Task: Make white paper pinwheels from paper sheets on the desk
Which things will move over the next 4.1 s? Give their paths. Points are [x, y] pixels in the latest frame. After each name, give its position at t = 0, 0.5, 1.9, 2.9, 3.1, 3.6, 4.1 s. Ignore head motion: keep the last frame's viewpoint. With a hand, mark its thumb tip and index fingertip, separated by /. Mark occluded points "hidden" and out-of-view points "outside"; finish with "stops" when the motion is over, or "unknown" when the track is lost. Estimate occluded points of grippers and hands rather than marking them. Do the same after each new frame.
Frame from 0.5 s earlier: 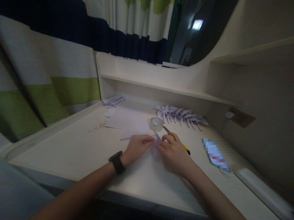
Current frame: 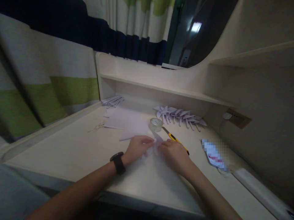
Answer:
right hand: [166, 152]/[162, 153] [163, 149]/[159, 151] [160, 149]/[156, 148] stops

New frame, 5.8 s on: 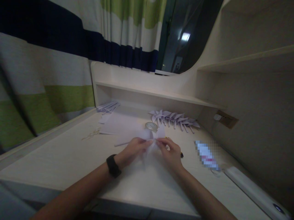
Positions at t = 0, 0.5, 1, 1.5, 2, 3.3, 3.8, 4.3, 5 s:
white paper pinwheel: [154, 140] [155, 139] [155, 137] [156, 138] [156, 138] [155, 140] [156, 144] [156, 145] [157, 147]
left hand: [153, 141]/[154, 147] [153, 137]/[155, 142] [151, 136]/[154, 138] [154, 137]/[156, 139] [153, 137]/[156, 140] [152, 141]/[152, 145] [152, 142]/[150, 149] stops
right hand: [159, 142]/[157, 141] [161, 141]/[159, 139] [162, 142]/[159, 140] [162, 142]/[159, 141] [162, 142]/[159, 142] [160, 145]/[156, 145] [158, 149]/[155, 146] [156, 151]/[153, 147] [155, 147]/[154, 147]

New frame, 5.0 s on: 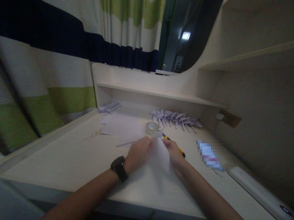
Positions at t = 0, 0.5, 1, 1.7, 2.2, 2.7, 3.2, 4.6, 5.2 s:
white paper pinwheel: [159, 147] [157, 143] [156, 141] [156, 148] [160, 149] [163, 148] [165, 144] [158, 142] [158, 142]
rolled paper stick: [126, 144] [126, 144] [126, 144] [126, 144] [126, 144] [126, 144] [138, 142] hidden hidden
left hand: [153, 144]/[151, 148] [152, 142]/[152, 145] [151, 141]/[150, 147] [152, 142]/[150, 147] [153, 144]/[151, 147] [147, 136]/[147, 141] [137, 141]/[136, 142] [154, 141]/[158, 139] [153, 142]/[157, 139]
right hand: [157, 147]/[156, 147] [158, 144]/[158, 145] [158, 145]/[157, 146] [158, 148]/[158, 148] [155, 149]/[155, 147] [156, 146]/[155, 144] [161, 143]/[160, 137] [161, 143]/[159, 144] [161, 145]/[158, 145]

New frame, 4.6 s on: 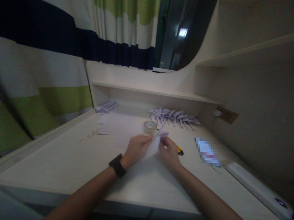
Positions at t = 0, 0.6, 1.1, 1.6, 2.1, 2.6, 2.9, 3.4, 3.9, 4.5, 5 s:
white paper pinwheel: [156, 141] [156, 141] [157, 140] [158, 138] [157, 141] [158, 141] [154, 130] [152, 127] [154, 129] [142, 124] [160, 112]
rolled paper stick: hidden hidden hidden hidden hidden hidden hidden [140, 146] [142, 150] [144, 148] [161, 133]
left hand: [152, 140]/[155, 137] [151, 140]/[155, 138] [152, 142]/[155, 137] [152, 143]/[157, 137] [150, 142]/[156, 136] [151, 144]/[157, 138] [148, 136]/[150, 136] [149, 135]/[151, 139] [149, 140]/[152, 139] [145, 135]/[147, 130] [148, 139]/[149, 132]
right hand: [159, 141]/[157, 142] [159, 143]/[156, 144] [159, 142]/[156, 143] [159, 142]/[157, 142] [158, 142]/[157, 139] [158, 141]/[157, 140] [162, 136]/[163, 132] [162, 137]/[162, 134] [153, 143]/[152, 142] [147, 149]/[147, 150] [162, 135]/[161, 136]

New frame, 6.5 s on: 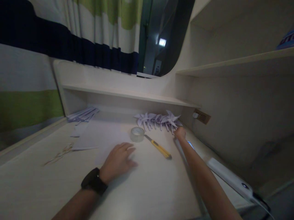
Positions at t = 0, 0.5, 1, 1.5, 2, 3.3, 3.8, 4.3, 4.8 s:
square white paper sheet: [113, 145] [112, 149] [112, 185] outside [158, 190] [149, 165] [144, 140] [144, 160] [152, 168]
left hand: [135, 164]/[136, 151] [129, 162]/[128, 153] outside/[121, 183] outside [141, 144]/[135, 151] [128, 142]/[126, 143] [125, 134]/[134, 139] [129, 149]/[134, 145] [129, 144]/[128, 148]
right hand: [176, 132]/[176, 131] [154, 141]/[151, 141] [146, 156]/[144, 157] [142, 161]/[137, 158] [151, 156]/[148, 158] [152, 150]/[149, 148] [151, 150]/[148, 137] [149, 145]/[154, 130] [152, 149]/[152, 153]

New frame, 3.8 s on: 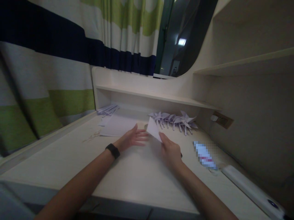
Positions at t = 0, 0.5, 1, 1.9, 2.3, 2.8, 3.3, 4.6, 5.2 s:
square white paper sheet: [154, 130] [152, 145] [158, 153] [156, 155] [150, 150] [152, 159] [152, 154] [147, 142] [153, 134]
left hand: [139, 126]/[147, 133] [141, 139]/[146, 137] [141, 136]/[141, 140] [140, 131]/[139, 131] [144, 132]/[142, 136] [152, 139]/[151, 138] [151, 137]/[152, 131] [145, 131]/[147, 125] [161, 120]/[164, 114]
right hand: [161, 145]/[159, 133] [159, 139]/[165, 127] [162, 143]/[162, 148] [161, 147]/[156, 139] [159, 150]/[151, 140] [154, 144]/[152, 140] [155, 135]/[155, 133] [154, 119]/[155, 119] [164, 113]/[164, 113]

